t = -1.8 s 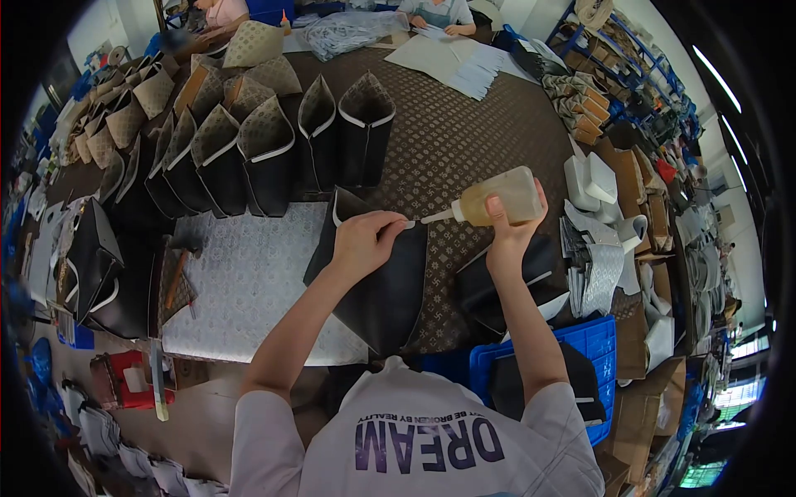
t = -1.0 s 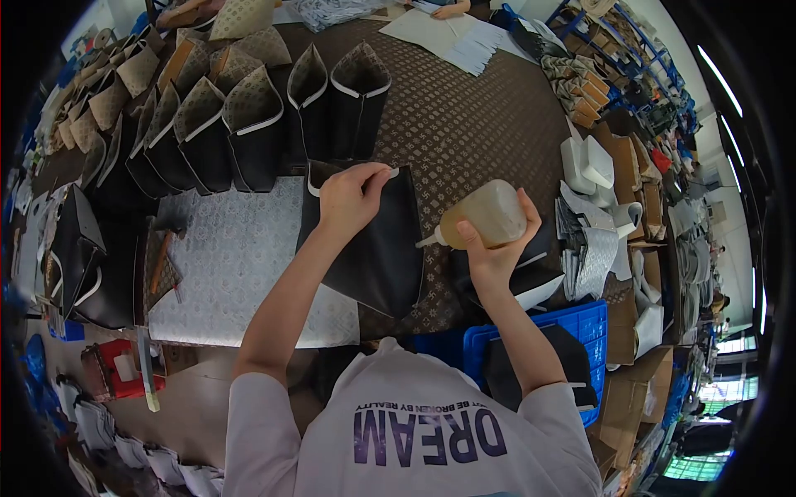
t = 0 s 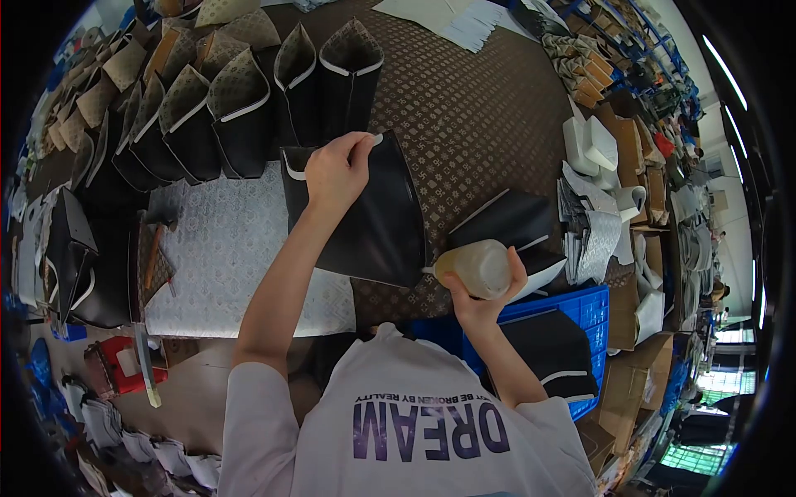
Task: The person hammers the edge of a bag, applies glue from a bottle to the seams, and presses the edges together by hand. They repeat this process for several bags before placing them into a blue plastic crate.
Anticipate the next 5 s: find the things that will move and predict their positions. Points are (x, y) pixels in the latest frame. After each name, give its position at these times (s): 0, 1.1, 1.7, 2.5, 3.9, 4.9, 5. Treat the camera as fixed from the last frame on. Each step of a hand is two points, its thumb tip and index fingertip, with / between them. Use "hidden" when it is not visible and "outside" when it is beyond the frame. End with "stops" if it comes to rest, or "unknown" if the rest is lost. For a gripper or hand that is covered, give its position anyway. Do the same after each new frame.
black leather bag with white trim: (363, 214) (353, 237) (370, 213) (403, 207) (367, 232) stops
translucent glue squeeze bottle: (474, 267) (475, 147) (490, 249) (572, 276) (503, 169) (500, 180) (502, 188)
left hand: (369, 139)/(368, 136) (366, 163)/(367, 159) (364, 143)/(362, 143) (388, 193)/(365, 207) (371, 270)/(398, 278) (380, 269)/(404, 274) (380, 266)/(406, 274)
right hand: (446, 274)/(513, 249) (462, 152)/(524, 123) (466, 258)/(523, 231) (590, 278)/(576, 267) (491, 166)/(536, 157) (494, 173)/(525, 169) (498, 180)/(528, 176)

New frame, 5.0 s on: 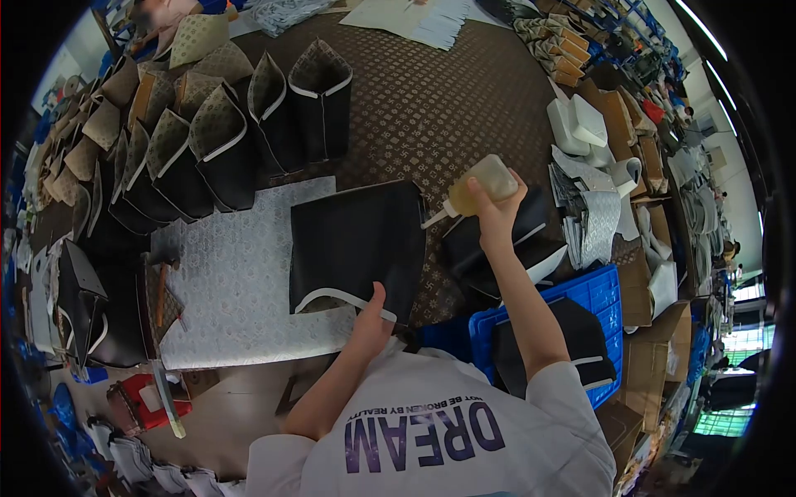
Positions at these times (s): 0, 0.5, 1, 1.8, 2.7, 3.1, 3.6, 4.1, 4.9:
black leather bag with white trim: (357, 246) (360, 236) (363, 233) (353, 240) (359, 230) (352, 198) (359, 277) (354, 279) (352, 250)
translucent glue squeeze bottle: (480, 186) (486, 232) (480, 257) (471, 164) (468, 272) (544, 212) (497, 160) (476, 154) (468, 221)
left hand: (370, 282)/(399, 285) (372, 267)/(401, 261) (374, 265)/(406, 259) (356, 278)/(388, 272) (364, 258)/(399, 251) (343, 232)/(334, 209) (372, 204)/(370, 195) (373, 207)/(373, 200) (348, 168)/(348, 165)
right hand: (474, 180)/(506, 170) (484, 228)/(514, 213) (477, 257)/(504, 234) (463, 159)/(503, 155) (463, 273)/(494, 242) (564, 210)/(547, 193) (495, 161)/(532, 137) (463, 156)/(523, 128) (445, 234)/(505, 186)

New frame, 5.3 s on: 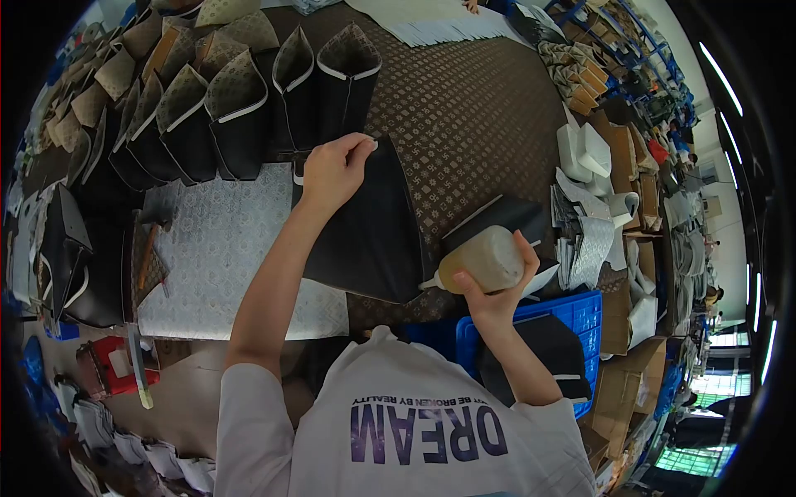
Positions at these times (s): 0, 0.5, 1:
black leather bag with white trim: (368, 226) (360, 249) (355, 250)
translucent glue squeeze bottle: (480, 262) (481, 150) (473, 151)
left hand: (370, 142)/(368, 141) (380, 167)/(375, 174) (375, 166)/(370, 174)
right hand: (456, 274)/(517, 233) (470, 150)/(522, 133) (455, 157)/(519, 120)

